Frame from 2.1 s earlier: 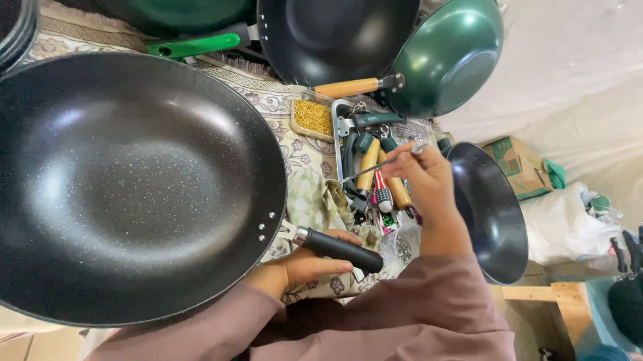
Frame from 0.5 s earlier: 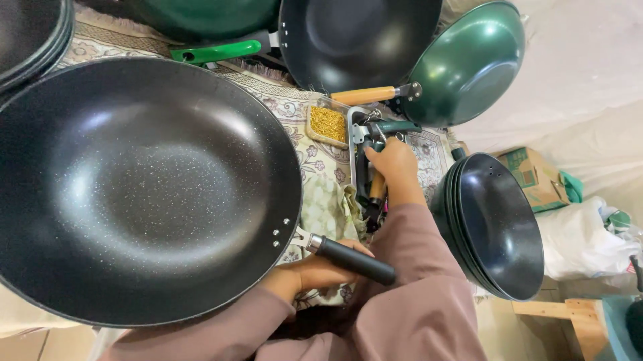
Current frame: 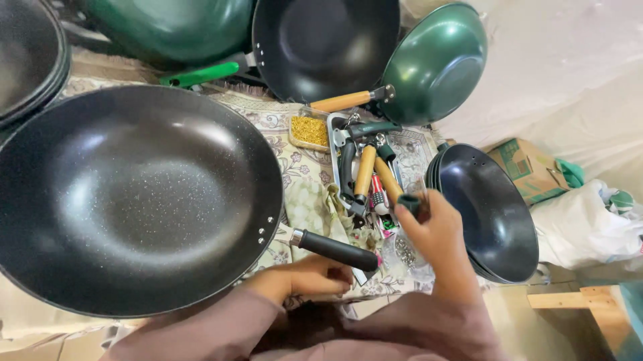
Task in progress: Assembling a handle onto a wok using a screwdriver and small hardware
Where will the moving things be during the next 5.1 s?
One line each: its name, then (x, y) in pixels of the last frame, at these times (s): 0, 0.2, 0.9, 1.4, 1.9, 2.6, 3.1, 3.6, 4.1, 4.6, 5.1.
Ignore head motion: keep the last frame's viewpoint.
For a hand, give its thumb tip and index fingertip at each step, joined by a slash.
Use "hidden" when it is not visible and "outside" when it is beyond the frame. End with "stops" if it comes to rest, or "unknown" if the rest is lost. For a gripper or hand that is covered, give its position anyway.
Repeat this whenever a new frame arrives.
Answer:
large speckled black wok with black handle: (139, 201) (139, 201) (139, 201) (139, 201) (139, 201) (139, 201) (139, 201) (139, 201) (158, 191) (157, 187) (161, 191)
long metal eye bolt: (424, 191) (422, 279) (365, 322) (354, 326) (355, 332) (361, 359) (351, 334) (393, 289) (389, 305) (379, 320) (394, 344)
dark green handle end cap: (410, 206) (402, 293) (334, 310) (337, 312) (343, 322) outside (350, 350) (415, 328) (420, 338) (397, 330) (376, 330)
left hand: (344, 289)/(349, 286) (357, 310)/(362, 297) (332, 324)/(328, 302) (341, 326)/(328, 288) (348, 336)/(341, 303) outside/(363, 359) (347, 327)/(343, 331) (341, 263)/(338, 253) (320, 264)/(324, 259) (308, 280)/(309, 268) (313, 286)/(312, 283)
right hand: (400, 212)/(412, 207) (394, 301)/(397, 280) (377, 334)/(358, 308) (363, 346)/(356, 319) (358, 344)/(354, 318) outside/(339, 351) outside/(343, 334) (403, 325)/(409, 310) (405, 336)/(413, 321) (377, 336)/(395, 312) (364, 340)/(384, 327)

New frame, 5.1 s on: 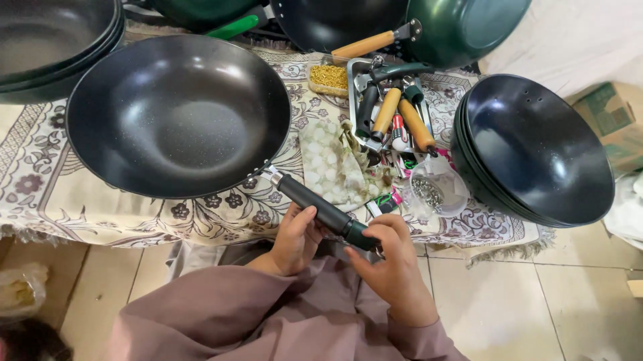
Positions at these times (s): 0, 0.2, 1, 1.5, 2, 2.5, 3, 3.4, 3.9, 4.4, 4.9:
large speckled black wok with black handle: (179, 116) (175, 116) (163, 119) (155, 121) (157, 123) (150, 121) (151, 124) (153, 123) (152, 126) (152, 121) (153, 119)
long metal eye bolt: (380, 252) (372, 259) (369, 262) (364, 267) (367, 263) (363, 262) (359, 266) stops
dark green handle end cap: (361, 236) (357, 237) (357, 242) (350, 248) stops
left hand: (314, 208)/(313, 206) (315, 208)/(316, 204) (348, 244)/(355, 229) (343, 250)/(354, 237) (346, 249)/(354, 232) (342, 248)/(351, 234) (342, 249)/(351, 233) (341, 250)/(349, 234) (340, 251)/(350, 234) (343, 251)/(347, 237) (344, 251)/(348, 240)
right hand: (350, 248)/(368, 233) (360, 251)/(365, 244) (352, 262)/(363, 238) (372, 260)/(370, 258) (376, 265)/(380, 260) (364, 264)/(366, 269) (351, 275)/(359, 265) (363, 263)/(360, 272) (352, 271)/(358, 262) (345, 292)/(368, 265) (359, 274)/(363, 270)

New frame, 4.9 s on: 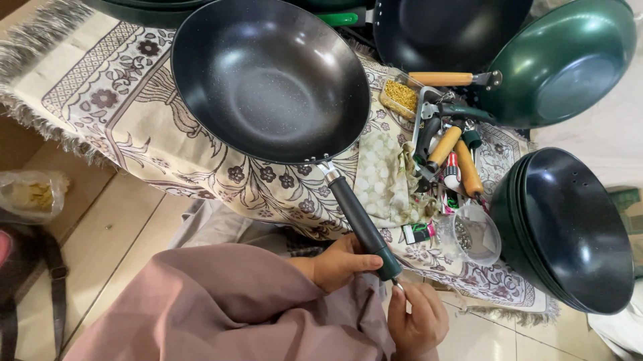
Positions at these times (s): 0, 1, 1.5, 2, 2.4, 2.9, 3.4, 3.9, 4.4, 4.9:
large speckled black wok with black handle: (270, 80) (269, 81) (268, 83) (269, 84) (269, 83) (263, 86) (258, 85) (249, 84) (243, 83) (241, 85)
long metal eye bolt: (398, 286) (395, 285) (395, 281) (396, 285) (398, 283) (413, 273) (438, 245) (443, 230) stops
dark green handle end cap: (386, 264) (384, 263) (383, 263) (381, 263) (384, 262) (402, 254) (422, 233) (429, 219) stops
left hand: (380, 262)/(385, 254) (377, 261)/(384, 247) (377, 261)/(386, 247) (376, 261)/(386, 247) (377, 260)/(387, 247) (394, 250)/(401, 244) (422, 231)/(418, 223) (418, 222)/(427, 200) (414, 219)/(422, 199) (412, 219)/(419, 203)
right hand: (398, 290)/(400, 287) (380, 289)/(404, 278) (405, 281)/(396, 289) (384, 298)/(409, 281) (393, 286)/(401, 279) (430, 267)/(410, 277) (429, 245)/(439, 239) (448, 224)/(432, 231) (435, 233)/(448, 225) (434, 233)/(445, 226)

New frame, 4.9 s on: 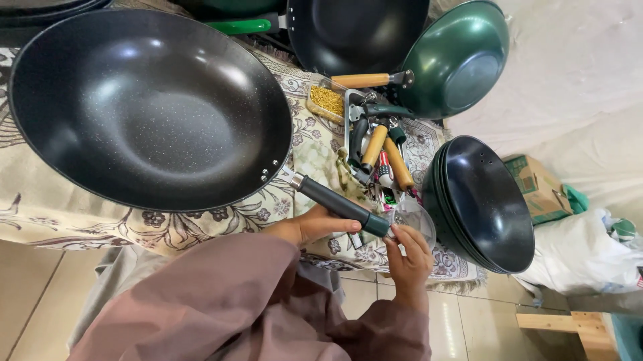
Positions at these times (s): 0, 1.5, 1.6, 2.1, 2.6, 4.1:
large speckled black wok with black handle: (151, 110) (165, 106) (166, 104) (184, 107) (179, 108) (190, 110)
right hand: (385, 236)/(393, 227) (383, 234)/(389, 228) (384, 235)/(390, 228) (387, 238)/(386, 232) (388, 238)/(396, 227) (390, 248)/(389, 242)

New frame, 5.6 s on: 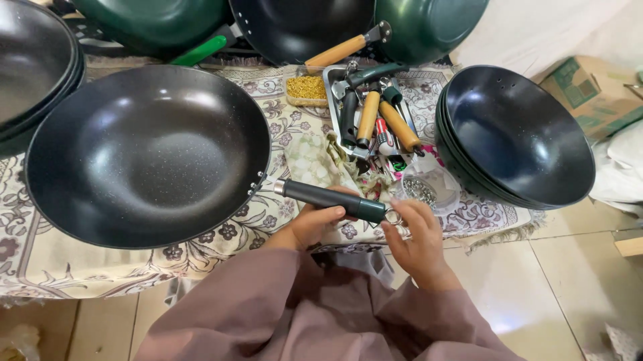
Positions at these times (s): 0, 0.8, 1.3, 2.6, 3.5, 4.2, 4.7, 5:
long metal eye bolt: (393, 216) (389, 217) hidden hidden (383, 219) (391, 209) (386, 189) (386, 189)
dark green handle end cap: (372, 211) (370, 207) (368, 208) (369, 206) (369, 213) (371, 204) (369, 188) (369, 188)
left hand: (347, 209)/(361, 189) (281, 181)/(295, 176) (266, 181)/(276, 192) (323, 207)/(329, 202) (338, 210)/(340, 204) (342, 208)/(349, 201) (330, 198)/(331, 188) (338, 168)/(335, 154)
right hand: (381, 222)/(392, 201) (388, 222)/(382, 212) (357, 241)/(360, 215) (370, 221)/(365, 204) (376, 221)/(381, 210) (393, 219)/(386, 195) (339, 133)/(331, 124) (307, 89)/(303, 87)

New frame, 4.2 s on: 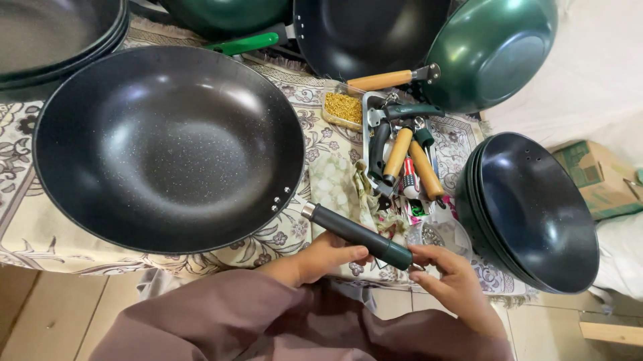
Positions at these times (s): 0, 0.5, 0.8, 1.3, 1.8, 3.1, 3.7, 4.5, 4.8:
long metal eye bolt: (415, 267) (422, 249) stops
dark green handle end cap: (398, 257) (400, 239) stops
tiny gold fastener: hidden hidden hidden hidden (349, 97) (438, 189) (390, 292) (373, 306) (386, 283)
left hand: (365, 252)/(371, 244) (351, 235)/(353, 224) (364, 204)/(365, 189) (359, 220)/(363, 189) (356, 219)/(362, 190) (360, 227)/(366, 206) (368, 296)/(378, 276) (377, 307)/(377, 303) (385, 284)/(390, 271)
right hand: (412, 274)/(410, 248) (380, 174)/(373, 162) (350, 115)/(347, 112) (337, 120)/(340, 116) (351, 97)/(349, 102) (461, 181)/(458, 181) (401, 295)/(397, 295) (375, 309)/(375, 307) (394, 287)/(393, 288)

